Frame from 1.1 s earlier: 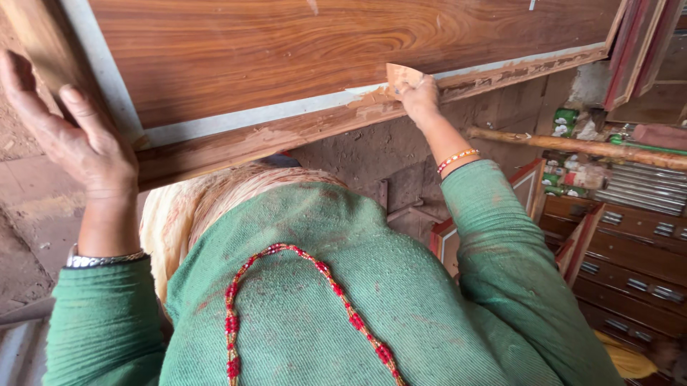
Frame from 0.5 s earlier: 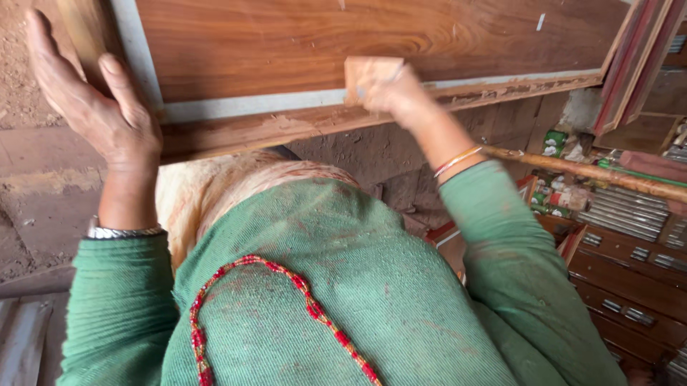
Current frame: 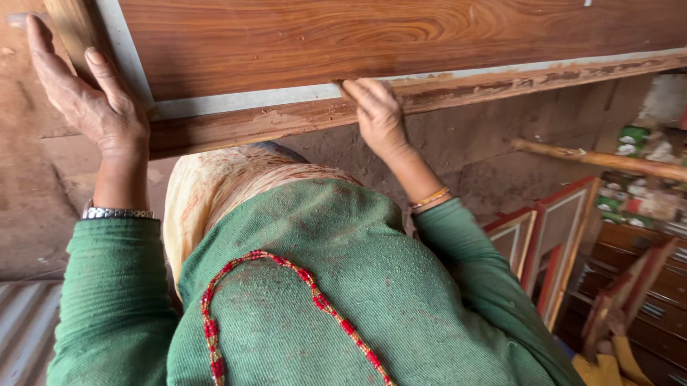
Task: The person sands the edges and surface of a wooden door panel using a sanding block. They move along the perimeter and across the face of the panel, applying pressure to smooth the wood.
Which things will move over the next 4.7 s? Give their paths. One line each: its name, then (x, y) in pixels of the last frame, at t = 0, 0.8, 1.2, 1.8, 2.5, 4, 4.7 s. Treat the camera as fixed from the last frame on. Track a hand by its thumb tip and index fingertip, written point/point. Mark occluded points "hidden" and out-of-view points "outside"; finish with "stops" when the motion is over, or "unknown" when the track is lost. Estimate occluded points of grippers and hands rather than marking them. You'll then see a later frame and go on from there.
small flat tan sanding piece (scraper): (345, 88) (339, 98) (336, 96) (324, 99) (345, 101) (480, 81) (447, 82)
left hand: (93, 56)/(31, 31) (87, 45)/(16, 25) (119, 64)/(63, 42) (137, 40)/(101, 27) (158, 47)/(155, 33) (131, 43)/(109, 42) (124, 62)/(128, 65)
right hand: (356, 97)/(347, 79) (349, 91)/(329, 91) (340, 98)/(330, 97) (327, 98)/(318, 95) (356, 107)/(341, 106) (482, 80)/(495, 77) (443, 85)/(458, 85)

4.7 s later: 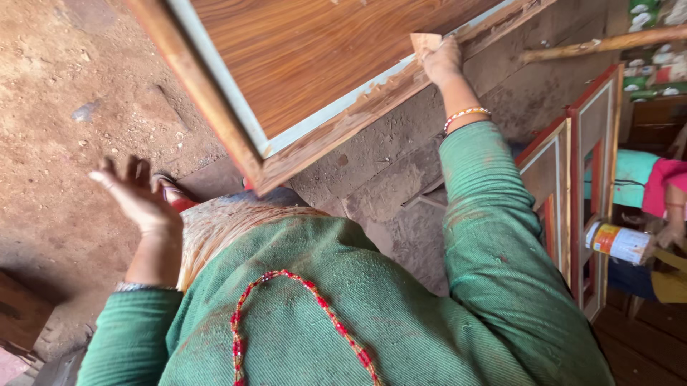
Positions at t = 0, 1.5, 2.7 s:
small flat tan sanding piece (scraper): (426, 45) (329, 93) (311, 123)
left hand: (88, 172)/(103, 160) (82, 188)/(112, 174) (94, 193)/(130, 174)
right hand: (423, 50)/(440, 43) (341, 101)/(327, 90) (323, 122)/(311, 119)

